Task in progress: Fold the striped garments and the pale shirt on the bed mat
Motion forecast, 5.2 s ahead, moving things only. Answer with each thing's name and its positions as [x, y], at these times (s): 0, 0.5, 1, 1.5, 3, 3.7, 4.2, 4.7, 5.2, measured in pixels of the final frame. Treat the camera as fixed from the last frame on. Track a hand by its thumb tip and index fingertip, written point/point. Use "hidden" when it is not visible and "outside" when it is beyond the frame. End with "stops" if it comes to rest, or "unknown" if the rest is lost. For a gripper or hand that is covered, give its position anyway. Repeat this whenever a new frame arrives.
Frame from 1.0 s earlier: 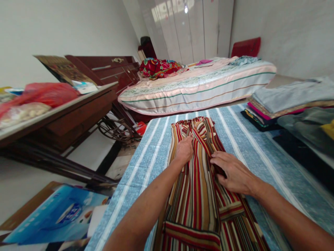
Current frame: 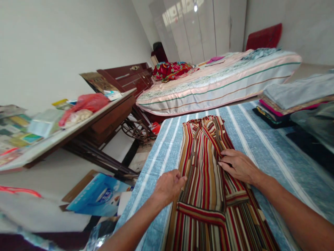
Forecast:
red and tan striped garment: [211, 190] [212, 194] [213, 190] [215, 196] [212, 191] [208, 186] [210, 188] [209, 184] [209, 184]
left hand: [184, 177]/[180, 184] [185, 191]/[178, 195] [186, 193]/[180, 188] [194, 205]/[189, 208] [216, 155]/[210, 146] [205, 136]/[201, 131] [210, 132]/[202, 128] [210, 130]/[204, 126] [211, 128]/[204, 125]
right hand: [221, 163]/[221, 166] [224, 163]/[221, 165] [225, 164]/[222, 165] [225, 163]/[222, 165] [223, 164]/[221, 165] [207, 176]/[208, 158] stops

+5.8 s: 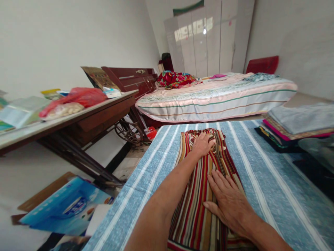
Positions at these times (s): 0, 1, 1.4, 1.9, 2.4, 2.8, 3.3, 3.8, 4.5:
red and tan striped garment: [206, 212] [207, 217] [210, 223] [214, 223] [217, 224] [215, 229] [218, 249] stops
left hand: [214, 140]/[209, 136] [194, 139]/[191, 139] [210, 164]/[205, 155] [217, 217]/[204, 188] outside/[211, 206] outside/[210, 227] unknown
right hand: [204, 202]/[207, 177] [205, 202]/[208, 177] [206, 203]/[210, 177] [210, 202]/[212, 177] stops

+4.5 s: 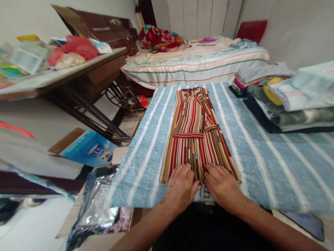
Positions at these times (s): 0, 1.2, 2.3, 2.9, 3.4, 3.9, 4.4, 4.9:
left hand: [196, 181]/[195, 177] [197, 173]/[196, 173] [188, 168]/[191, 169] [186, 169]/[190, 171] [197, 177]/[200, 178] [196, 179]/[199, 180] [196, 179]/[198, 181] [200, 182]/[201, 184]
right hand: [207, 179]/[204, 176] [206, 174]/[204, 174] [206, 179]/[199, 177] [203, 182]/[196, 179] [206, 180]/[200, 177] [203, 155]/[198, 157] [194, 144]/[195, 146] [200, 144]/[199, 147]

